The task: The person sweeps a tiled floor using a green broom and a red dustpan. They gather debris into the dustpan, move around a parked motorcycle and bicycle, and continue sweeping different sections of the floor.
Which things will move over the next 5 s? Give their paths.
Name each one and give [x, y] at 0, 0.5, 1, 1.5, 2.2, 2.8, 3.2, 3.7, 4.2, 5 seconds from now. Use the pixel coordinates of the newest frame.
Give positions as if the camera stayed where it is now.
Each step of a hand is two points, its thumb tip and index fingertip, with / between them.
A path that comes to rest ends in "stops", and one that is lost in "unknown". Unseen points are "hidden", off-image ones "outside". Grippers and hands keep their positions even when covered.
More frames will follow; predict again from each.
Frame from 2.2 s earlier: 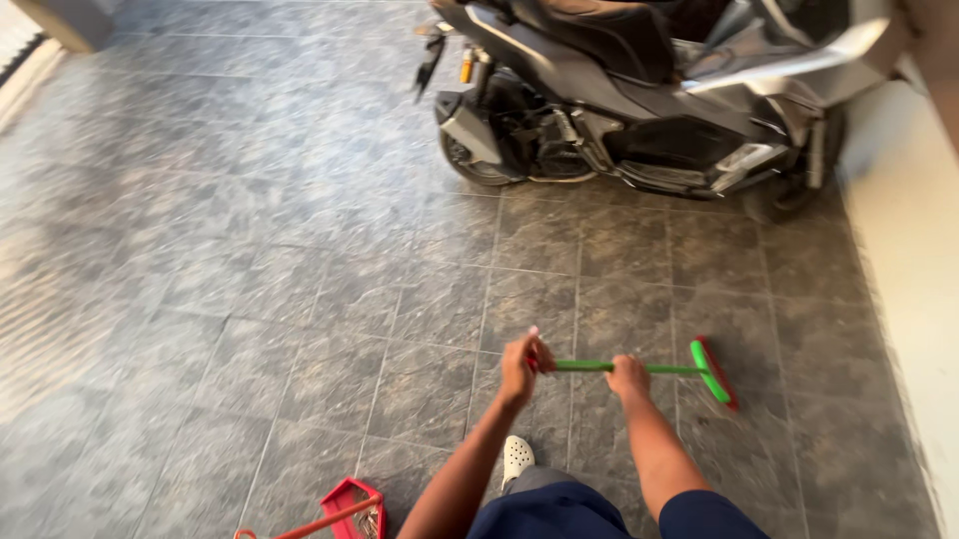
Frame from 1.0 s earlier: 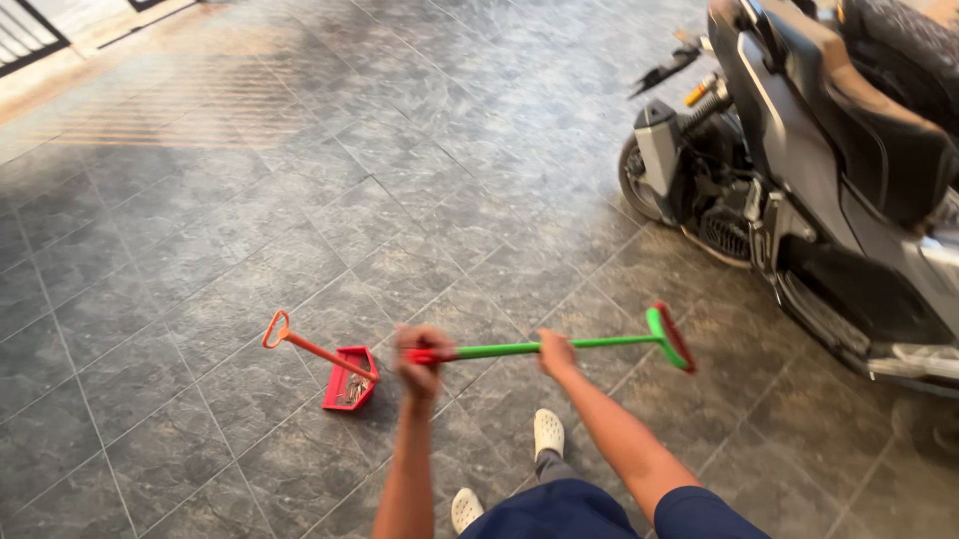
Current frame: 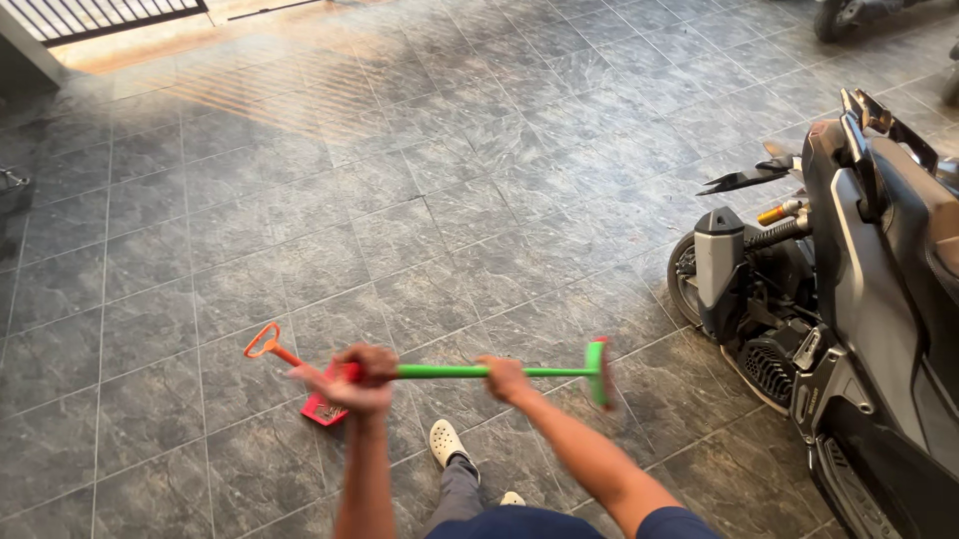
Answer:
green broom with red bristles: [501, 371] [521, 375] [439, 314] [586, 274] [440, 273] [582, 294] [451, 283] [570, 261] [497, 305] [578, 297]
left hand: [290, 377]/[354, 374] [416, 320]/[424, 353] [286, 269]/[319, 302] [492, 260]/[498, 295] [293, 239]/[320, 269] [514, 288]/[521, 307] [352, 260]/[368, 284] [467, 260]/[491, 277] [390, 297]/[409, 316] [461, 276]/[493, 298]
right hand: [483, 371]/[473, 359] [510, 377]/[510, 375] [432, 327]/[425, 325] [570, 284]/[568, 283] [421, 297]/[413, 293] [566, 313]/[567, 300] [424, 311]/[415, 294] [553, 276]/[546, 255] [481, 326]/[468, 319] [560, 309]/[568, 293]

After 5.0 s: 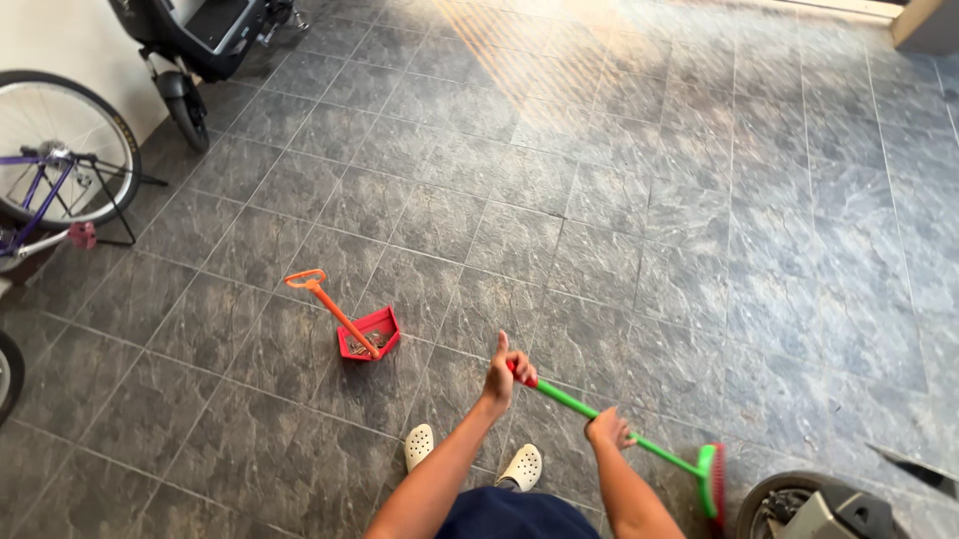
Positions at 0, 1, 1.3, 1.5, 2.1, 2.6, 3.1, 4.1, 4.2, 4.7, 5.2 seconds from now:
green broom with red bristles: [607, 422] [486, 365] [493, 335] [488, 318] [474, 308] [461, 317] [476, 349] [544, 317] [542, 324] [491, 337] [487, 328]
red dustpan with orange handle: [367, 335] [367, 335] [356, 367] [364, 355] [365, 338] [385, 336] [379, 313] [390, 346] stops
left hand: [497, 333]/[514, 372] [339, 346]/[336, 330] [364, 317]/[333, 297] [362, 326]/[332, 300] [368, 311]/[370, 313] [362, 302]/[364, 302] [377, 289]/[370, 275] [379, 320]/[364, 289] [378, 324]/[361, 291] [386, 310]/[379, 297] [393, 303]/[389, 289]
right hand: [593, 412]/[613, 402] [468, 355]/[479, 337] [483, 328]/[486, 317] [478, 303]/[480, 303] [463, 290]/[470, 307] [451, 301]/[451, 322] [470, 328]/[472, 336] [529, 305]/[528, 312] [526, 308]/[525, 315] [481, 316]/[485, 334] [469, 313]/[469, 324]

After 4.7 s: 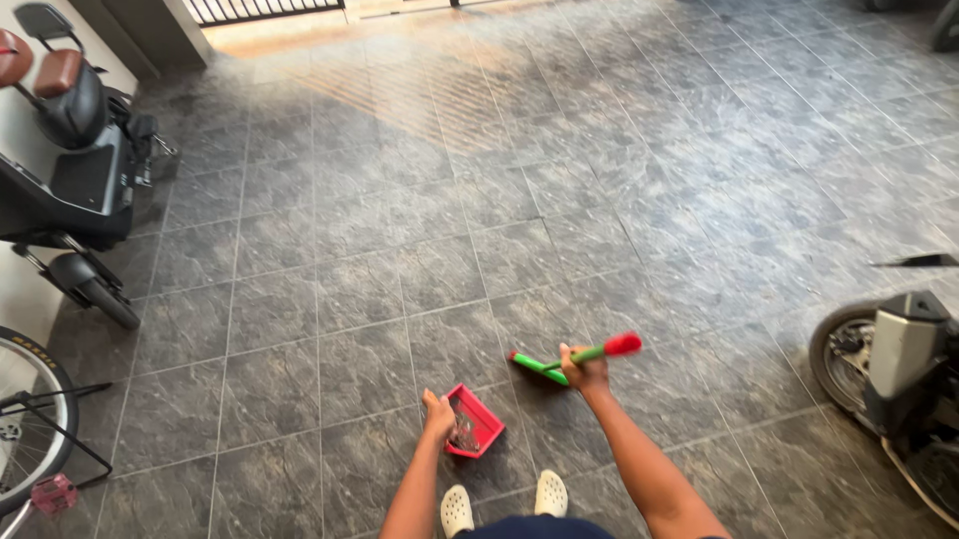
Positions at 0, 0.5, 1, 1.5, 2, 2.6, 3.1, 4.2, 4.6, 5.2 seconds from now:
green broom with red bristles: [577, 358] [571, 350] [614, 336] [558, 387] [589, 376] [559, 418] [570, 367] [691, 257] [667, 208] [638, 143]
red dustpan with orange handle: [470, 422] [466, 425] [469, 424] [457, 423] [450, 411] [444, 429] [449, 411] [522, 304] [513, 235] [516, 248]
left hand: [444, 390]/[424, 383] [443, 381]/[428, 370] [437, 390]/[428, 370] [432, 397]/[422, 378] [429, 381]/[421, 364] [424, 395]/[416, 376] [428, 376]/[419, 358] [494, 266]/[485, 265] [488, 220]/[479, 218] [485, 215]/[479, 218]
right hand: [557, 343]/[566, 359] [547, 345]/[548, 357] [589, 321]/[599, 347] [546, 368]/[551, 392] [571, 359]/[565, 372] [549, 393]/[550, 416] [547, 356]/[549, 364] [671, 242]/[668, 259] [647, 207]/[647, 218] [623, 136]/[627, 147]

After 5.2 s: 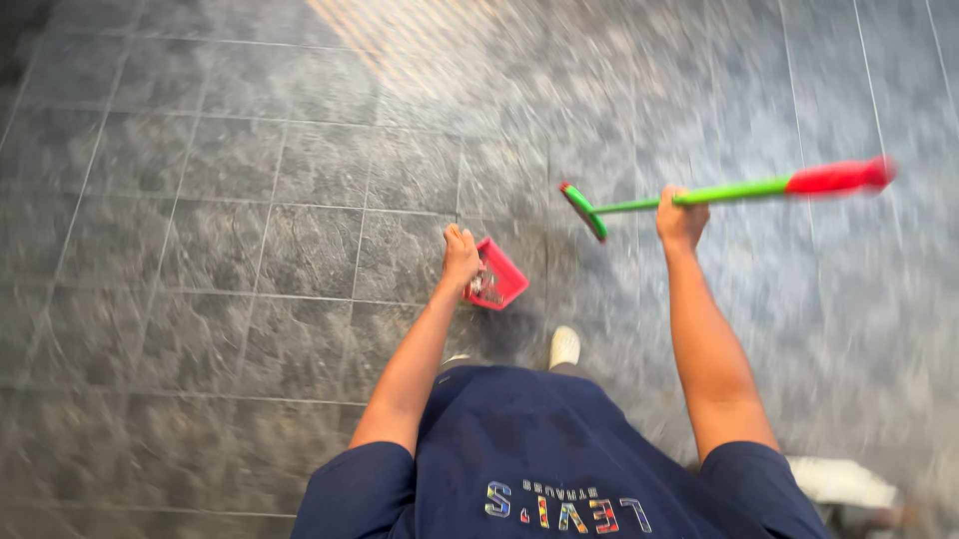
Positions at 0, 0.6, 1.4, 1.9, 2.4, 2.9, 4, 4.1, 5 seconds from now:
green broom with red bristles: [683, 199] [605, 231] [614, 213] [586, 225] [535, 150] [464, 91] [210, 60] [204, 59] [202, 81]
red dustpan with orange handle: [493, 279] [482, 303] [478, 272] [471, 280] [441, 268] [391, 255] [266, 243] [262, 248] [255, 252]
left hand: [465, 229]/[459, 227] [466, 256]/[453, 254] [465, 240]/[453, 241] [459, 238]/[447, 239] [400, 221]/[388, 222] [333, 204]/[317, 207] [192, 227]/[185, 237] [176, 218]/[167, 231] [162, 206]/[135, 227]
right hand: [668, 184]/[668, 197] [586, 213]/[592, 232] [597, 198]/[598, 213] [562, 222]/[569, 238] [514, 148]/[526, 166] [441, 95]/[447, 99] [188, 70]/[197, 74] [182, 70]/[190, 73] [188, 94]/[194, 97]

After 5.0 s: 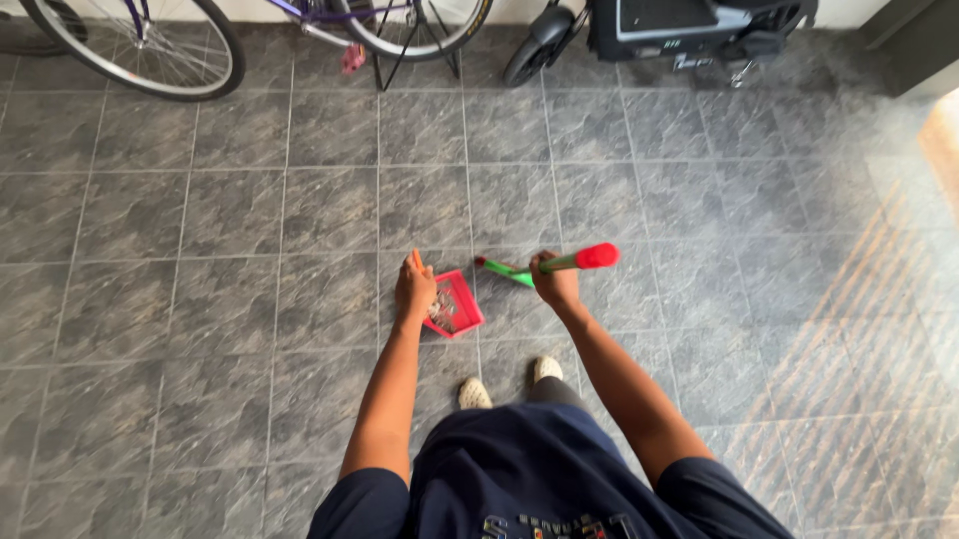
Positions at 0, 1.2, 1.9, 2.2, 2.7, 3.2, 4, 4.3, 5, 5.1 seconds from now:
green broom with red bristles: [550, 265] [587, 324] [537, 310] [670, 321] [631, 328] [642, 297] [609, 304] [579, 301] [614, 242] [591, 243]
left hand: [431, 262]/[410, 248] [523, 284]/[521, 320] [382, 307]/[411, 331] [551, 319]/[564, 346] [553, 366]/[575, 378] [578, 320]/[580, 349] [535, 336]/[554, 361] [481, 340]/[497, 362] [556, 235]/[567, 255] [536, 229]/[549, 260]
right hand: [533, 259]/[535, 261] [564, 318]/[573, 308] [517, 305]/[508, 284] [641, 315]/[631, 299] [595, 333]/[583, 324] [598, 304]/[582, 297] [569, 310]/[553, 293] [537, 309]/[524, 296] [582, 252]/[575, 235] [558, 253]/[542, 237]

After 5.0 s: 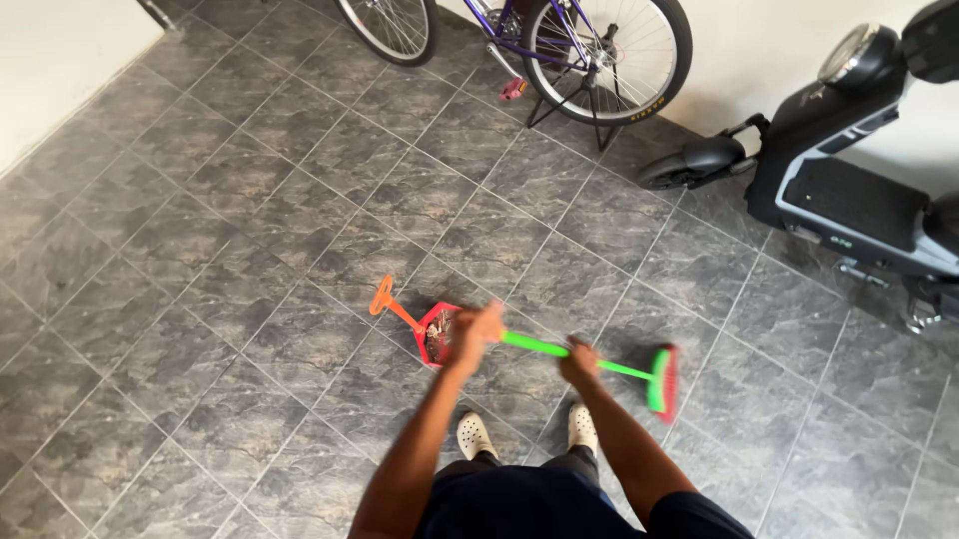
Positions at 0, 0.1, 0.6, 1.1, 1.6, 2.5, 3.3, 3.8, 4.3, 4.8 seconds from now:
green broom with red bristles: [575, 356] [543, 340] [579, 331] [622, 328] [532, 310] [441, 340] [461, 397] [436, 387] [388, 365] [348, 354]
left hand: [495, 306]/[495, 331] [462, 285]/[458, 319] [425, 307]/[437, 327] [547, 305]/[553, 324] [382, 310]/[403, 336] [247, 293]/[272, 324] [360, 358]/[357, 392] [307, 316]/[312, 328] [280, 316]/[276, 346] [181, 291]/[185, 321]
right hand: [559, 349]/[568, 330] [530, 333]/[528, 310] [549, 332]/[545, 322] [603, 328]/[602, 324] [512, 315]/[504, 302] [432, 338]/[437, 337] [466, 382]/[470, 358] [441, 374]/[448, 359] [408, 356]/[410, 350] [365, 349]/[378, 352]

